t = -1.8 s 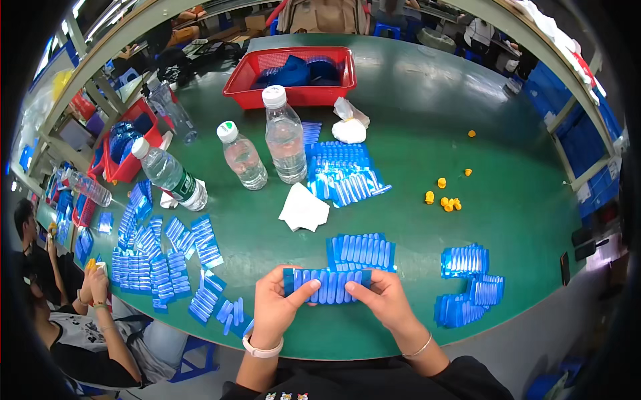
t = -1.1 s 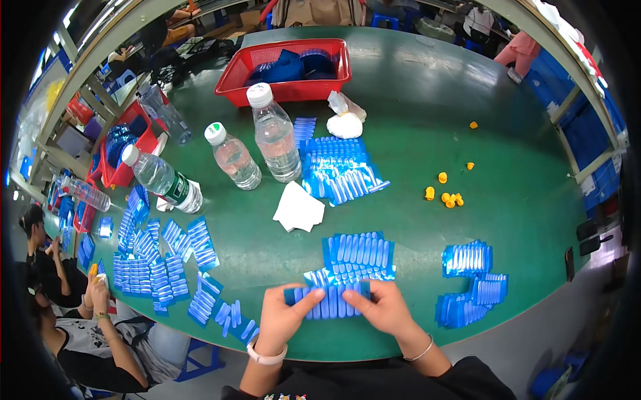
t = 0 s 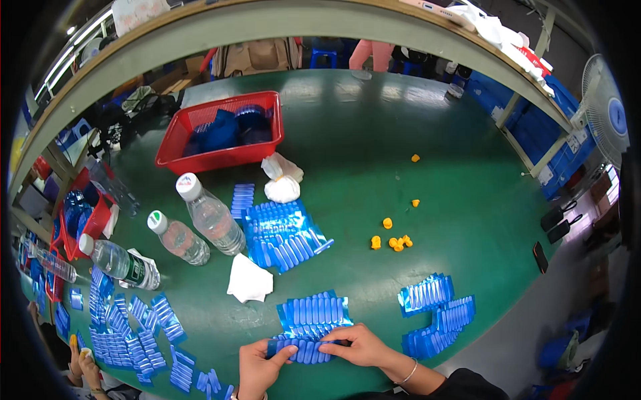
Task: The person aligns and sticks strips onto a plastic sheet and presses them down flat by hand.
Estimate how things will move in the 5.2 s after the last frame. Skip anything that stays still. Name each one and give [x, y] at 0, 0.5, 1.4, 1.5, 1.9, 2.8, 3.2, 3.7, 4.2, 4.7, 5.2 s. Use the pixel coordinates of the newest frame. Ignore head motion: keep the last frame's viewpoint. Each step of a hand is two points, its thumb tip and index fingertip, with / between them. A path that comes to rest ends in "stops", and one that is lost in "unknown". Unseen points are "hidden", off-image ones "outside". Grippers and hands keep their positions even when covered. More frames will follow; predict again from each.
blue plastic sheet full of strips: [303, 351] [304, 348] [296, 337] [295, 338] [297, 335] [305, 360] [288, 335] [312, 323] [309, 335] stops
stack of blue sheets with strips: [314, 310] [314, 310] [314, 310] [314, 310] [314, 310] [314, 310] [314, 310] [300, 310] [302, 336] stops
partly filled blue plastic sheet: [213, 387] [213, 387] [213, 387] [213, 387] [213, 387] [213, 387] [213, 387] [213, 387] [213, 387] [213, 387] [242, 389]
left hand: [294, 349]/[290, 349] [277, 356]/[292, 335] [290, 329]/[294, 333] [292, 331]/[293, 332] [292, 332]/[294, 331] [292, 341]/[299, 346] [267, 331]/[272, 325] [271, 350]/[255, 335] [255, 360]/[249, 348] outside outside/[216, 394]
right hand: [322, 351]/[318, 342] [314, 340]/[308, 336] [299, 351]/[305, 351] [299, 354]/[305, 352] [311, 359]/[304, 351] [298, 338]/[313, 345] [316, 347]/[317, 333] [320, 330]/[311, 290] [320, 351]/[301, 317] [252, 395]/[232, 370] [276, 393]/[248, 362]

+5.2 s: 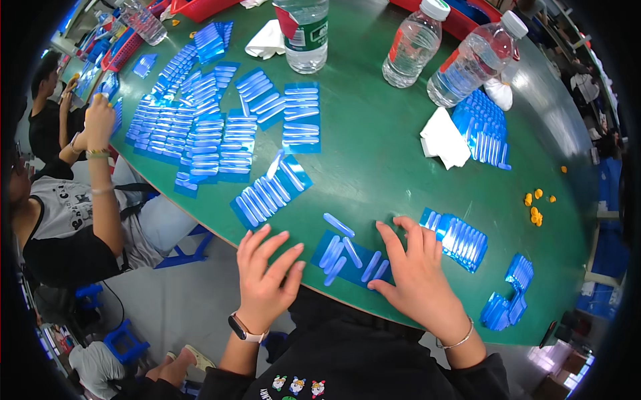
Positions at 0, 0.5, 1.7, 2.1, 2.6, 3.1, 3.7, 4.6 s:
partly filled blue plastic sheet: [355, 260] [386, 275] [392, 273] stops
blue adhesive strip: [335, 271] [335, 271] [375, 299] [364, 294] [354, 340] [391, 356] [410, 245] [384, 272]
left hand: [297, 263]/[298, 250] [339, 307]/[351, 297] [357, 318]/[363, 313] [376, 308]/[384, 295] [367, 369]/[365, 354] outside/[381, 381] [357, 355]/[361, 347] [383, 332]/[388, 330]
right hand: [379, 283]/[387, 229] [395, 296]/[401, 262] [375, 319]/[379, 282] [400, 312]/[396, 302] [382, 319]/[378, 308] [392, 362]/[397, 351] [402, 304]/[411, 260] [400, 326]/[392, 291]

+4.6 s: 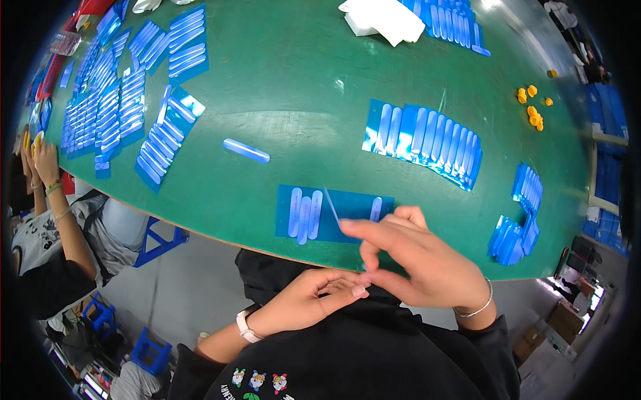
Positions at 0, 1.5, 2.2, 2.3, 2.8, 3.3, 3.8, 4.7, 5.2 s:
partly filled blue plastic sheet: [335, 215] [310, 264] [309, 246] [308, 249] [308, 246] [305, 246] [304, 245] [319, 244] [316, 246]
blue adhesive strip: [332, 207] [337, 243] [354, 268] [356, 268] [356, 266] [351, 267] [351, 271] [350, 265] [349, 266]
blue adhesive strip: hidden [444, 232] [441, 189] [444, 188] [450, 191] [443, 196] [470, 249] [442, 169] [443, 167]
left hand: [358, 289]/[367, 284] [326, 281]/[331, 267] [318, 273]/[317, 238] [324, 280]/[318, 239] [324, 290]/[316, 233] [331, 290]/[320, 235] [330, 287]/[308, 233] [330, 280]/[307, 232] [327, 287]/[305, 236]
right hand: [375, 282]/[347, 234] [350, 313]/[385, 242] [379, 263]/[447, 200] [382, 262]/[455, 203] [381, 258]/[459, 208] [374, 258]/[450, 209] [364, 273]/[395, 252] [377, 263]/[449, 186] [370, 264]/[447, 187]

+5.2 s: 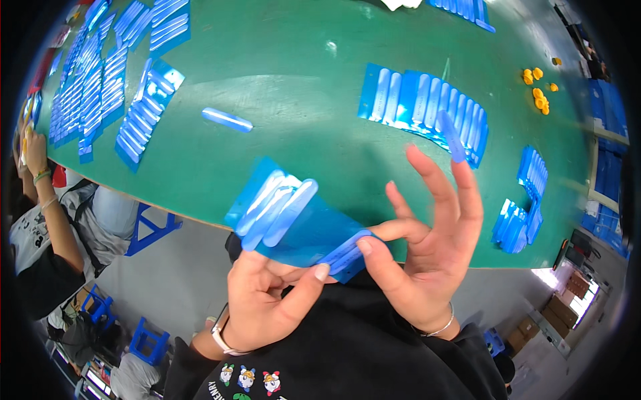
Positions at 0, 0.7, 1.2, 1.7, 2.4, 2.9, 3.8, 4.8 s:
partly filled blue plastic sheet: [301, 222] [301, 223] [298, 210] [300, 207] [310, 209] [306, 207] [316, 229] [307, 236]
blue adhesive strip: [344, 249] [341, 248] [333, 232] [329, 233] [340, 231] [350, 245] [333, 262] [328, 275]
blue adhesive strip: [452, 136] [417, 132] [443, 138] [466, 147] [493, 147] [476, 131] [442, 135] [438, 139]
left hand: [319, 273]/[294, 214] [324, 262]/[296, 210] [314, 246]/[291, 198] [302, 236]/[299, 198] [304, 253]/[297, 201] [315, 267]/[307, 213] [345, 269]/[346, 251] [342, 276]/[330, 261]
right hand: [367, 247]/[456, 159] [373, 242]/[434, 151] [382, 240]/[456, 154] [363, 248]/[469, 165] [383, 235]/[481, 160] [383, 236]/[482, 149] [369, 265]/[453, 154] [366, 273]/[449, 158]

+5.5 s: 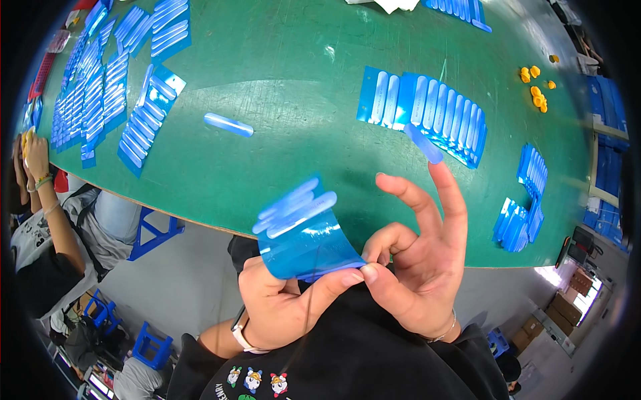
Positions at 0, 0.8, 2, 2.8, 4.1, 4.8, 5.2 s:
partly filled blue plastic sheet: [304, 234] [348, 217] [300, 209] [320, 196] [289, 213] [284, 217] [238, 193]
blue adhesive strip: [332, 269] [356, 252] [315, 234] [343, 235] [321, 246] [292, 227] [278, 218]
blue adhesive strip: [424, 144] [459, 141] [361, 198] [342, 226] [317, 237] [284, 218] [268, 209]
left hand: [356, 271]/[336, 263] [352, 282]/[351, 261] [296, 242]/[276, 208] [330, 258]/[315, 213] [297, 253]/[288, 242] [291, 253]/[283, 234] [238, 224]/[247, 201]
right hand: [367, 271]/[438, 157] [395, 237]/[468, 157] [410, 264]/[399, 195] [379, 234]/[380, 225] [341, 229]/[360, 208] [317, 254]/[321, 243] [374, 207]/[358, 153]

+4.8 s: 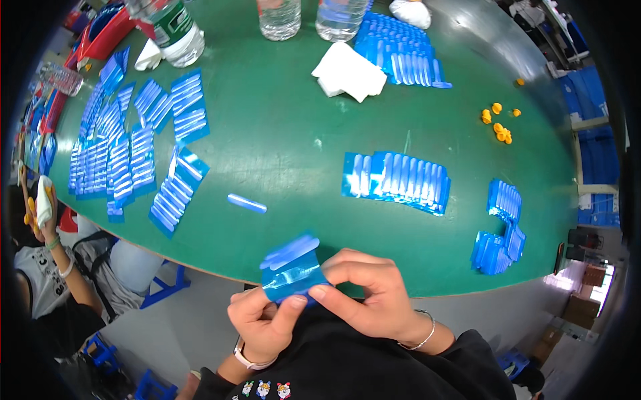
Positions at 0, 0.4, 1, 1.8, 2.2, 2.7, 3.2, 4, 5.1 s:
partly filled blue plastic sheet: [293, 271] [257, 255] [216, 269] [252, 273] [315, 281] [358, 274] [351, 249] [361, 236] [363, 227]
blue adhesive strip: [300, 278] [289, 272] [245, 288] hidden hidden hidden hidden hidden hidden
blue adhesive strip: [293, 272] [281, 266] [235, 285] [256, 298] hidden hidden hidden hidden hidden
blue adhesive strip: [247, 204] [247, 204] [243, 205] [305, 269] [400, 227] [430, 221] [416, 203] [411, 185] [403, 182]
left hand: [300, 297]/[293, 284] [260, 278]/[264, 261] [237, 290]/[228, 269] [270, 294]/[264, 277] [339, 310]/[333, 289] [362, 301]/[357, 276] [360, 278]/[359, 264] [373, 264]/[362, 259] [373, 269]/[365, 258]
right hand: [319, 294]/[321, 287] [355, 259]/[342, 223] [266, 208]/[234, 191] [319, 281]/[304, 252] [352, 318]/[418, 239] [383, 295]/[458, 231] [377, 277]/[448, 207] [383, 258]/[428, 188] [384, 249]/[426, 181]

